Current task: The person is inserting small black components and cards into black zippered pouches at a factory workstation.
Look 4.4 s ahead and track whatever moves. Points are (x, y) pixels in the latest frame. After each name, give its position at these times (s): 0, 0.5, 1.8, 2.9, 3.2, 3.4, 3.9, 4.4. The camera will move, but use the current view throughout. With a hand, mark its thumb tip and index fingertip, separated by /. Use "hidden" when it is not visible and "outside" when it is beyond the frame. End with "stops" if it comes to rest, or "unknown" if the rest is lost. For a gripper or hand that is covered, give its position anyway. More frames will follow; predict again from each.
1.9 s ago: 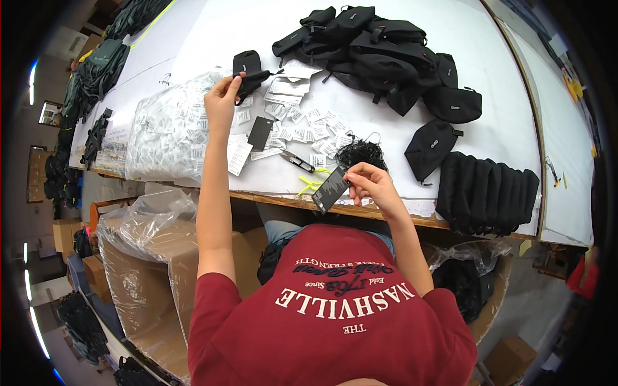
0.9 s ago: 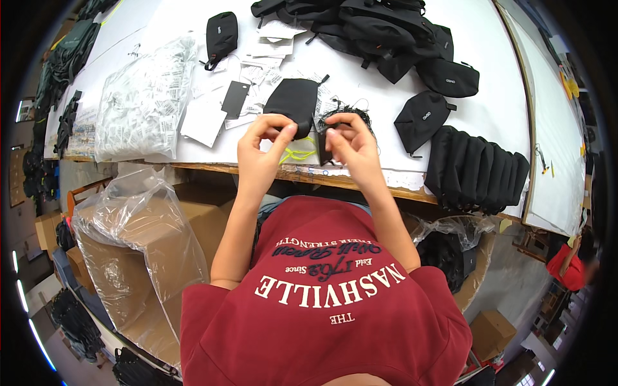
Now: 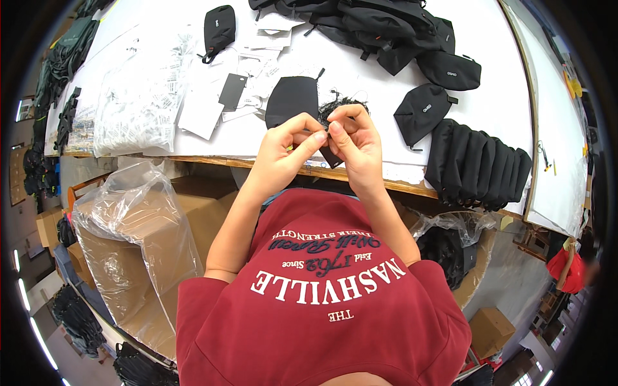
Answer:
black zippered pouch: (293, 99) (293, 99) (293, 99) (300, 137) (299, 142) (296, 143) (286, 146) (288, 211)
black hang tag card with string: (331, 153) (334, 148) (329, 138) hidden hidden hidden (339, 167) (412, 190)
left hand: (321, 138)/(320, 140) (324, 140)/(322, 142) (313, 128)/(310, 128) (282, 143)/(284, 134) (281, 149)/(289, 136) (281, 148)/(287, 137) (265, 155)/(258, 152) (274, 225)/(270, 219)
right hand: (333, 124)/(333, 117) (335, 124)/(337, 118) (351, 107)/(341, 113) (323, 141)/(329, 137) (321, 146)/(326, 142) (317, 148)/(320, 142) (337, 163)/(336, 143) (398, 170)/(393, 169)

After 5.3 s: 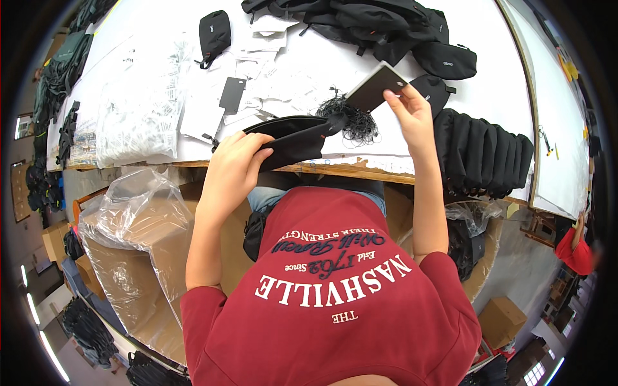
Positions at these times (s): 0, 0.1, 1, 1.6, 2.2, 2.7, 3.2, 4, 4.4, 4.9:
black zippered pouch: (288, 141) (292, 142) (313, 160) (315, 152) (318, 138) (290, 118) (270, 113) (260, 120) (271, 124) (286, 127)
left hand: (267, 150)/(267, 141) (272, 148)/(273, 139) (293, 151)/(297, 142) (302, 92)/(295, 82) (310, 118)/(308, 102) (259, 102)/(271, 96) (226, 101)/(241, 88) (209, 116)/(229, 95) (228, 107)/(243, 92) (240, 104)/(264, 95)
right hand: (385, 91)/(383, 85) (374, 90)/(378, 84) (313, 146)/(314, 134) (343, 160)/(341, 153) (344, 147)/(343, 138) (319, 135)/(321, 126) (344, 143)/(349, 134) (335, 147)/(340, 136) (353, 133)/(351, 135) (326, 157)/(332, 141)

